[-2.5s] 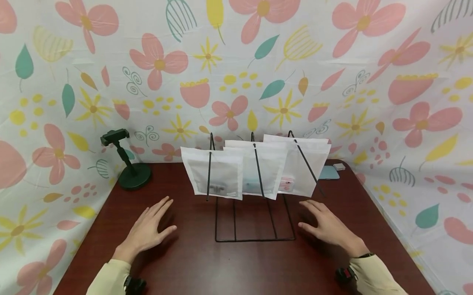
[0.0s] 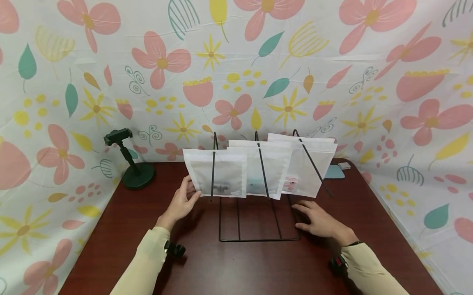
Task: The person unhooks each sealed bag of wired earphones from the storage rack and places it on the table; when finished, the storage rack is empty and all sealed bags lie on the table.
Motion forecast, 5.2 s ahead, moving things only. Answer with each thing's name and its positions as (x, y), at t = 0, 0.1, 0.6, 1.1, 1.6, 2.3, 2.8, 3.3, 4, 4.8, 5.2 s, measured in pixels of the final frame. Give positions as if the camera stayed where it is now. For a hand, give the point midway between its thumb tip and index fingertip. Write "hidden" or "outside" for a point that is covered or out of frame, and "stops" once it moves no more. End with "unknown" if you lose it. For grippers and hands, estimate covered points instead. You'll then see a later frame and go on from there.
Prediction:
white sealed bag with white earphones: (217, 173) (216, 174) (216, 174) (217, 175) (217, 176) (217, 178) (216, 182) (216, 184) (217, 191) (216, 196) (216, 201)
left hand: (206, 184) (207, 185) (207, 184) (207, 186) (207, 188) (206, 192) (204, 195) (204, 199) (203, 207) (202, 213) (202, 218)

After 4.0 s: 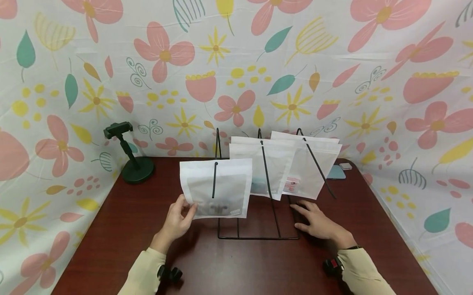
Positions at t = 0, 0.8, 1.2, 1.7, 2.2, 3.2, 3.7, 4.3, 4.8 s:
white sealed bag with white earphones: (217, 188) (216, 194) (216, 199) (216, 203) (216, 208) (214, 219) (215, 227) (202, 227) (185, 225)
left hand: (203, 204) (202, 210) (202, 215) (202, 220) (201, 224) (200, 233) (197, 238) (185, 237) (169, 237)

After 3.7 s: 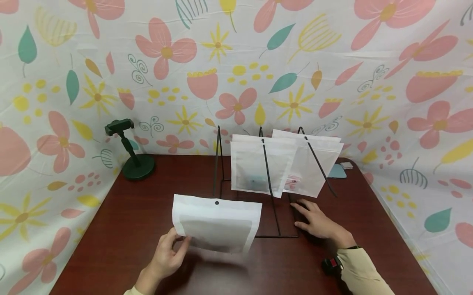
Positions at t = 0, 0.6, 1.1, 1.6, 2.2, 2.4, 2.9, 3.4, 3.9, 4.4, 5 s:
white sealed bag with white earphones: (216, 225) (203, 224) (186, 223) (185, 213) (189, 205) (191, 202) stops
left hand: (198, 235) (186, 235) (170, 234) (167, 223) (172, 213) (174, 210) (176, 210) (175, 209) (172, 206) (175, 204) (176, 201)

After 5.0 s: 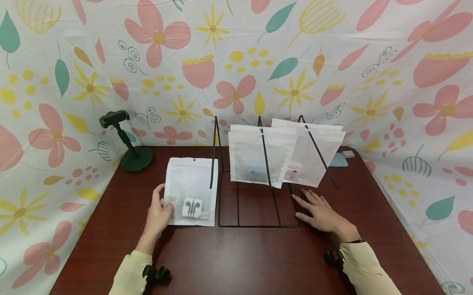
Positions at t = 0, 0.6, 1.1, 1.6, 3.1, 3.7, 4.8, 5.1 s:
left hand: (175, 193) (178, 192) (178, 193) (178, 193) (182, 199) (184, 196) (218, 181) (223, 178)

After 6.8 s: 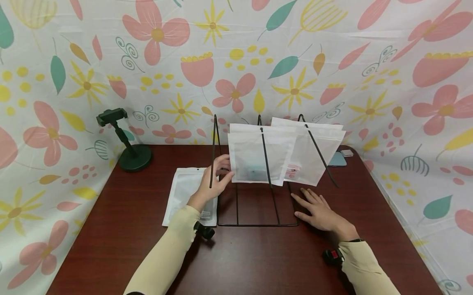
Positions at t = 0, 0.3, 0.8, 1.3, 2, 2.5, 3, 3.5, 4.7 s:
white sealed bag with teal earphones: (261, 158) (260, 158) (259, 158) (260, 159) (260, 161) (261, 165) (261, 169) (262, 174) (265, 190)
left hand: (240, 165) (243, 165) (246, 164) (248, 164) (247, 165) (247, 168) (247, 171) (246, 177) (247, 193)

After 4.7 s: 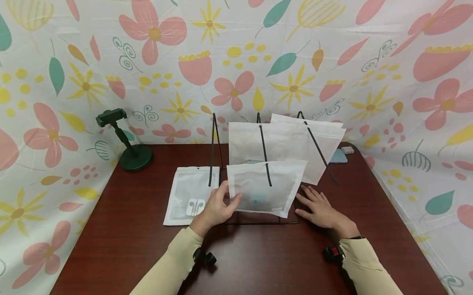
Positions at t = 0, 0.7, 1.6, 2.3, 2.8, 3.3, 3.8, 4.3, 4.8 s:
white sealed bag with teal earphones: (265, 188) (266, 198) (266, 208) (267, 214) (260, 218) (238, 211) (209, 205) (193, 199) (183, 197)
left hand: (247, 191) (246, 201) (246, 209) (245, 213) (237, 212) (225, 210) (204, 199) (187, 193) (177, 189)

